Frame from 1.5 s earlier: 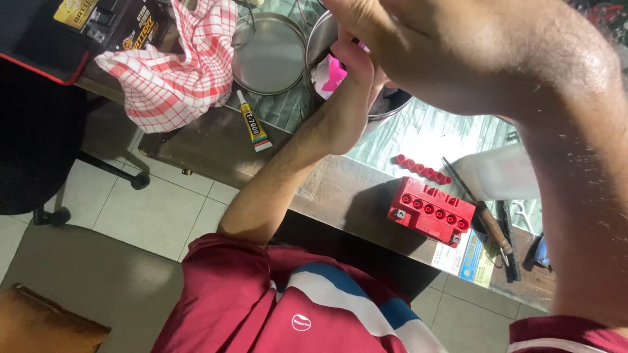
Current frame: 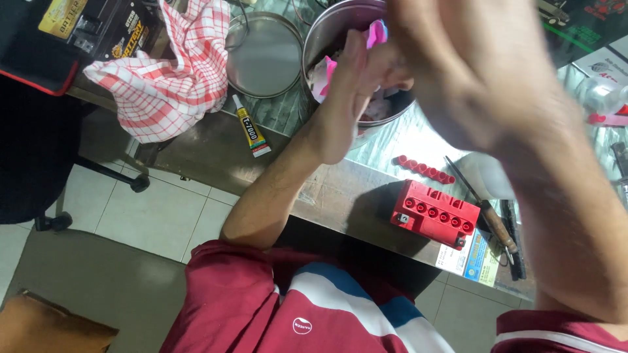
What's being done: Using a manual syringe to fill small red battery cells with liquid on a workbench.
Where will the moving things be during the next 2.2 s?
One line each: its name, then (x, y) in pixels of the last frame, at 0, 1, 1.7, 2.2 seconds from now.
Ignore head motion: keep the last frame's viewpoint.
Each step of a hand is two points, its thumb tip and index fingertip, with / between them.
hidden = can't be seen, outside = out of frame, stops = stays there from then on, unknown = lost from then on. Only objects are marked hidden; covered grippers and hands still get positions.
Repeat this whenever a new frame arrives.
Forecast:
thin clear plastic syringe: hidden (397, 85) (361, 62) (345, 46)
left hand: (353, 49)/(431, 35) (392, 56)/(413, 82) (344, 55)/(388, 76) (339, 45)/(366, 69)

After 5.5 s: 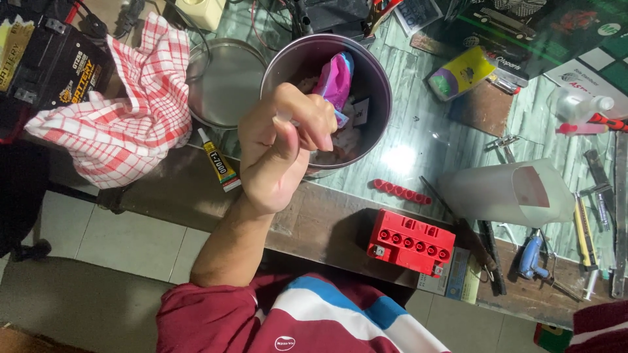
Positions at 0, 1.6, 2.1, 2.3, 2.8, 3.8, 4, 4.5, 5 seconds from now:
thin clear plastic syringe: (286, 118) (268, 127) (271, 135) (272, 135) (275, 135) (286, 140) (283, 136) (292, 142) (386, 199)
left hand: (285, 130)/(324, 142) (249, 120)/(282, 149) (249, 137)/(300, 146) (258, 137)/(289, 161) (257, 148)/(316, 139) (171, 207)/(329, 149) (171, 204)/(330, 144) (273, 158)/(340, 147) (316, 157)/(364, 171)

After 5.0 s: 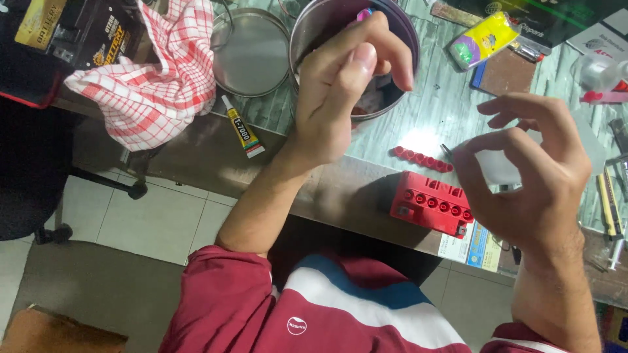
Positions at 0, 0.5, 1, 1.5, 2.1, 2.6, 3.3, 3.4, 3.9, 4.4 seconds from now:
thin clear plastic syringe: (427, 119) (478, 168) (513, 202) (501, 204) hidden hidden hidden hidden hidden hidden
left hand: (372, 49)/(410, 81) (568, 176)/(580, 200) (531, 208)/(559, 227) (515, 207)/(545, 216) (510, 217)/(526, 213) (528, 198)/(513, 205) (529, 210)/(539, 221) (517, 209)/(537, 216) (530, 206)/(542, 211) (543, 215)/(522, 214)
right hand: (464, 143)/(475, 151) (503, 213)/(506, 192) (477, 206)/(492, 191) (472, 204)/(477, 199) (471, 210)/(473, 204) (486, 212)/(479, 215) (483, 210)/(481, 219) (483, 213)/(485, 212) (501, 226)/(492, 225) (496, 221)/(499, 224)

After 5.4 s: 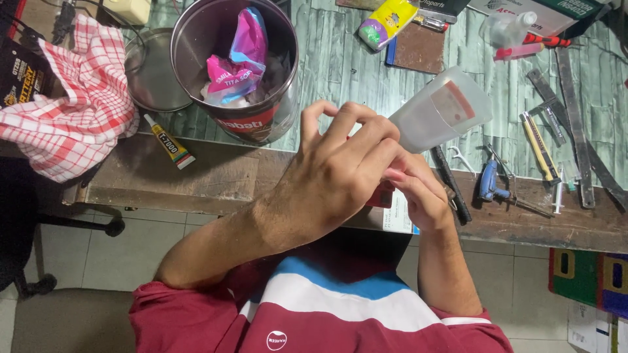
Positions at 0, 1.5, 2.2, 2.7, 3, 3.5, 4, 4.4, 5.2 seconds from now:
thin clear plastic syringe: hidden hidden hidden hidden (405, 165) (410, 163) (406, 169) (403, 175) (354, 15)
left hand: (388, 146)/(386, 160) (381, 142)/(377, 164) (378, 142)/(383, 156) (389, 149)/(385, 167) (389, 146)/(383, 168) (399, 149)/(389, 165) (396, 174)/(390, 161) (347, 193)/(327, 150) (325, 208)/(315, 148)
right hand: (393, 172)/(380, 185) (386, 173)/(387, 193) (394, 174)/(380, 176) (396, 177)/(384, 179) (396, 176)/(386, 176) (396, 177)/(391, 187) (399, 176)/(399, 177) (394, 181)/(382, 187) (415, 15)/(386, 49)

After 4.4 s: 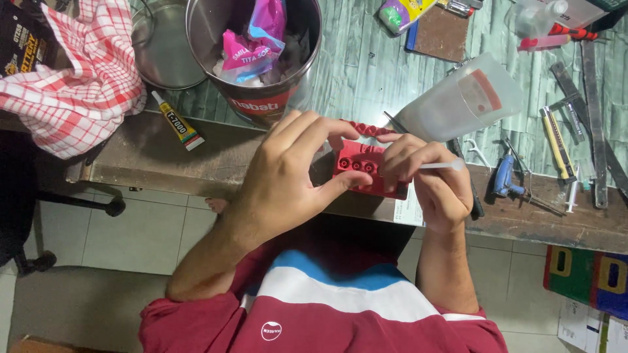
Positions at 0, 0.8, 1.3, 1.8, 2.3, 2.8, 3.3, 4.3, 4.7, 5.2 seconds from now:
thin clear plastic syringe: (432, 167) outside outside outside outside outside outside outside outside (267, 24)
left hand: (375, 183)/(355, 137) (341, 198)/(333, 135) (332, 194)/(330, 132) (327, 191)/(328, 130) (328, 196)/(328, 130) (330, 198)/(330, 131) (328, 198)/(326, 132) (328, 194)/(328, 135) (329, 196)/(328, 135) (287, 149)/(273, 117)
right hand: (421, 173)/(408, 179) outside/(441, 25) outside outside/(311, 3) outside/(319, 3) outside/(328, 10) outside/(309, 4) outside outside outside

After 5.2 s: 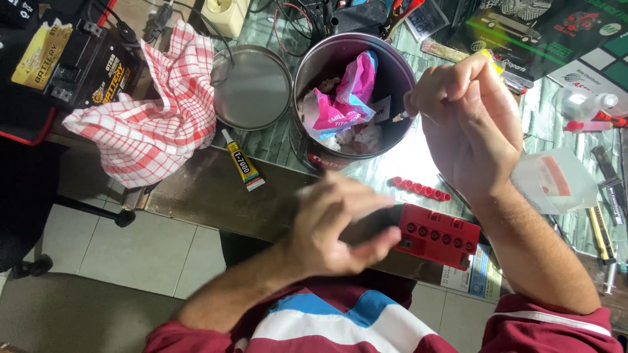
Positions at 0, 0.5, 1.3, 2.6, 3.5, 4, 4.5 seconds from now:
thin clear plastic syringe: (404, 116) (417, 109) (416, 122) (418, 144) (419, 144) (421, 150) (417, 160)
left hand: (397, 230)/(387, 197) (426, 115)/(419, 102) (412, 122)/(406, 126) (412, 138)/(406, 138) (410, 143)/(405, 141) (418, 148)/(398, 152) (403, 148)/(403, 148)
right hand: (462, 94)/(453, 101) (449, 98)/(423, 119) (440, 104)/(446, 131) (439, 124)/(454, 167) (477, 142)/(493, 177) (431, 141)/(463, 181) (465, 181)/(489, 203)

